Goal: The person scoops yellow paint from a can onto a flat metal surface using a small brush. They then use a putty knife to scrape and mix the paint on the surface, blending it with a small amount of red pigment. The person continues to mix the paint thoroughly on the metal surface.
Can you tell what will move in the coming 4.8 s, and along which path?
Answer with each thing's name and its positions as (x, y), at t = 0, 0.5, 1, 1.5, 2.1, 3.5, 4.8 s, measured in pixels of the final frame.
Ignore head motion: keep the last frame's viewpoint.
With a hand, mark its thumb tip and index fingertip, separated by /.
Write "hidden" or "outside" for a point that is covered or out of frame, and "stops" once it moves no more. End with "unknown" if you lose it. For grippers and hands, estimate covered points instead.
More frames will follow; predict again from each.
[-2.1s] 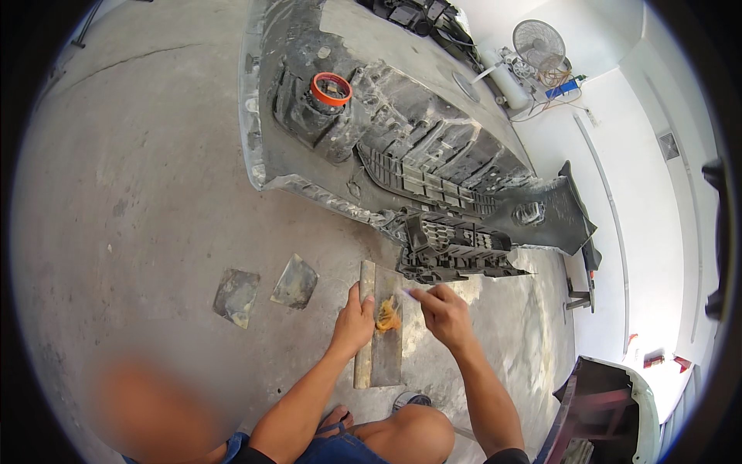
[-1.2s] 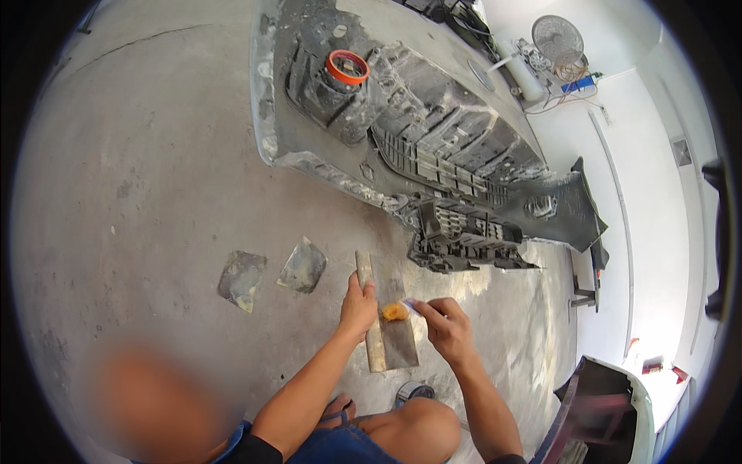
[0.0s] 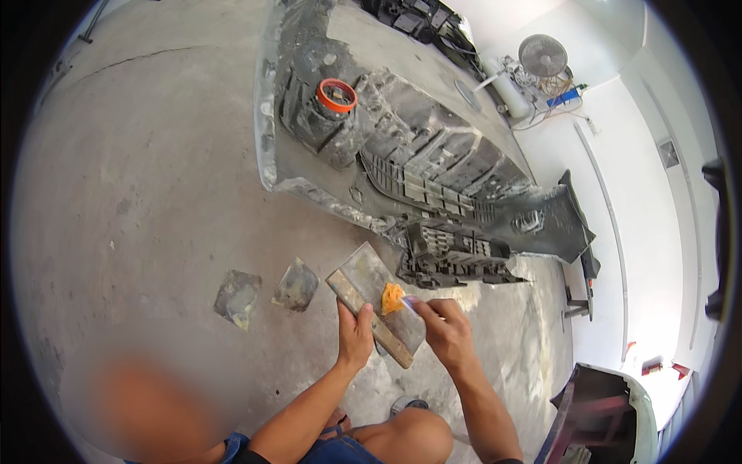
wide metal scraper with wooden grip: (378, 304) (379, 320) (402, 305) (387, 327) (382, 337) (380, 338) (389, 338)
small pink-purple plastic spreader card: (409, 304) (399, 336) (433, 310) (403, 327) (395, 340) (392, 350) (404, 332)
left hand: (367, 305)/(353, 283) (370, 310)/(358, 291) (402, 334)/(389, 309) (378, 313)/(372, 293) (372, 317)/(365, 300) (365, 318)/(357, 306) (376, 311)/(370, 302)
right hand: (427, 319)/(415, 298) (422, 349)/(399, 342) (432, 312)/(426, 313) (425, 335)/(406, 324) (417, 345)/(397, 339) (413, 359)/(392, 348) (427, 335)/(408, 328)

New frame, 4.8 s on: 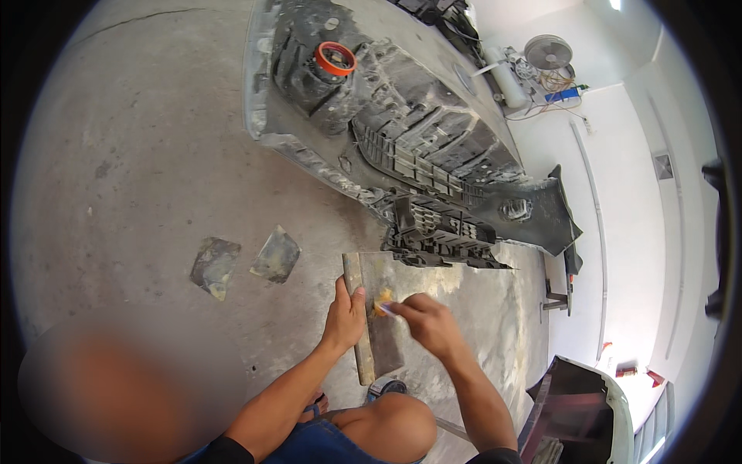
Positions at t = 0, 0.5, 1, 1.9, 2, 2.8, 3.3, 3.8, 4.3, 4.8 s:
wide metal scraper with wooden grip: (372, 316) (369, 321) (365, 328) (397, 304) (394, 294) (372, 320) (389, 303) (378, 301) (370, 324) (371, 319)
small pink-purple plastic spreader card: (388, 310) (395, 307) (375, 327) (415, 321) (416, 312) (389, 321) (405, 313) (400, 308) (383, 316) (412, 334)
left hand: (360, 286)/(353, 276) (351, 290)/(344, 279) (349, 296)/(346, 290) (387, 323)/(378, 296) (384, 314)/(374, 289) (355, 295)/(349, 287) (387, 326)/(379, 301) (362, 285)/(357, 267) (358, 292)/(355, 281) (360, 306)/(357, 288)
right hand: (412, 314)/(392, 306) (413, 320)/(400, 299) (399, 332)/(380, 322) (417, 322)/(414, 321) (418, 315)/(415, 311) (405, 330)/(394, 316) (403, 313)/(398, 313) (422, 313)/(406, 301) (401, 326)/(385, 320) (418, 334)/(414, 336)

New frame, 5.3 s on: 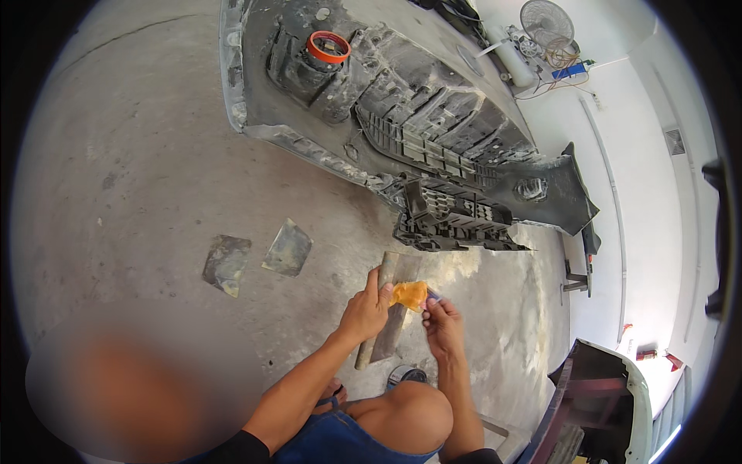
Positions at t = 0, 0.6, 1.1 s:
wide metal scraper with wooden grip: (388, 309) (382, 328) (376, 328)
small pink-purple plastic spreader card: (430, 298) (410, 308) (386, 332)
left hand: (388, 284)/(379, 266) (377, 291)/(375, 283) (382, 295)/(378, 285)
right hand: (430, 299)/(426, 295) (426, 312)/(415, 302) (405, 337)/(387, 334)

